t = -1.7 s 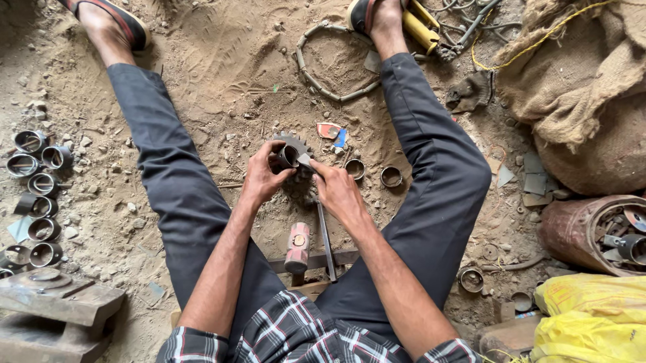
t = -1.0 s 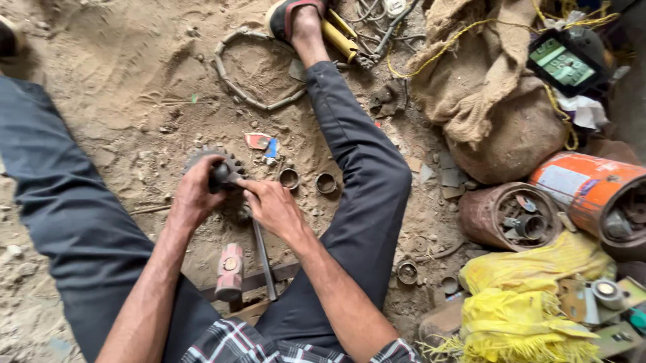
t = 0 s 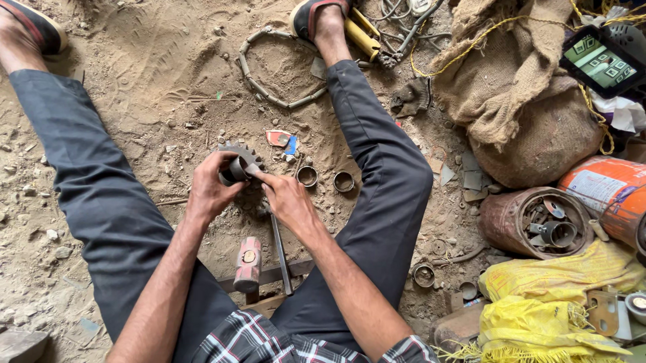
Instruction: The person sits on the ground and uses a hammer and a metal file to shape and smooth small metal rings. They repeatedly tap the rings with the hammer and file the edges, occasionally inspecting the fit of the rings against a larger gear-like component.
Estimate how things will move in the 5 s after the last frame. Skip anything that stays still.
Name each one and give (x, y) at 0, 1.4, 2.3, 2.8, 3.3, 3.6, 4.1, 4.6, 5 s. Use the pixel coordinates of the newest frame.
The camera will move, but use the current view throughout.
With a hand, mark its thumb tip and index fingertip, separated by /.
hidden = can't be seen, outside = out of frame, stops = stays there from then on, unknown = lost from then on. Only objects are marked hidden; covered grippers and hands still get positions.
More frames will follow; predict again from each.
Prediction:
small metal ring: (236, 168) (197, 161) (194, 158) (242, 174) (244, 180) (248, 181) (249, 185) (249, 187) (250, 191)
flat metal file: (257, 173) (310, 171) stops
left hand: (245, 180)/(236, 155) (185, 164)/(193, 148) (188, 159)/(189, 142) (231, 174)/(244, 161) (241, 176)/(247, 172) (243, 175)/(250, 176) (246, 175)/(251, 184) stops
right hand: (266, 187)/(257, 171) (313, 190)/(327, 165) (280, 239)/(256, 231) (255, 199)/(256, 174) (255, 192)/(257, 185) (255, 195)/(254, 185) (253, 202)/(253, 197) (252, 203)/(258, 201) (254, 206)/(253, 202)

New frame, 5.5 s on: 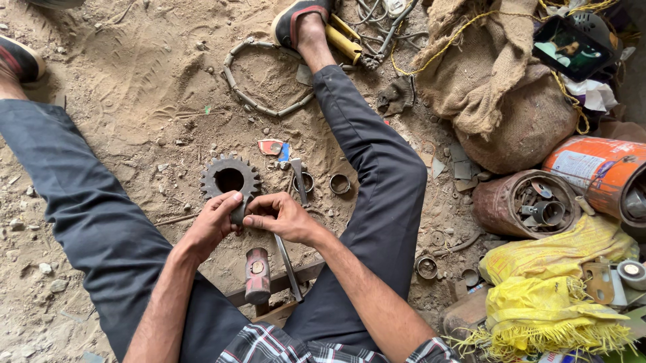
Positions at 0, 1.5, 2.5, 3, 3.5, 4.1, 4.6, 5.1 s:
small metal ring: (239, 209) (240, 214) (236, 194) (231, 190) (216, 189) (224, 190) (234, 192) (234, 193)
flat metal file: (300, 180) (300, 180) (300, 180) (300, 180) (293, 181) (292, 173) (252, 194) (252, 186)
left hand: (236, 194)/(242, 207) (236, 194)/(249, 205) (225, 191)/(231, 188) (231, 195)/(233, 180) (232, 199)/(209, 176) (241, 202)/(216, 182) (245, 202)/(224, 178) (245, 201)/(224, 179)
right hand: (246, 223)/(244, 221) (253, 217)/(251, 215) (250, 204)/(248, 195) (260, 187)/(257, 177) (290, 177)/(310, 162) (295, 181)/(301, 166) (267, 207)/(255, 192) (265, 199)/(255, 182)

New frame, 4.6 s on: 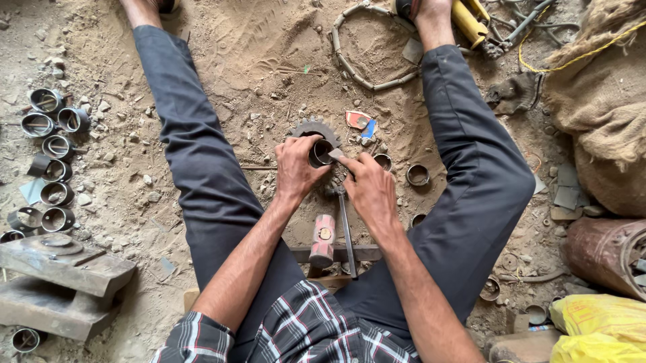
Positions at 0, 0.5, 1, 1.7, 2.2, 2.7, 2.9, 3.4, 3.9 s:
flat metal file: (340, 158) (344, 150) (344, 152) (350, 154) (353, 150) (356, 161) (359, 159) (357, 158) (354, 155)
left hand: (329, 165)/(317, 136) (330, 164)/(317, 137) (333, 160)/(325, 132) (328, 162)/(328, 135) (330, 164)/(323, 135) (332, 169)/(328, 144) stops

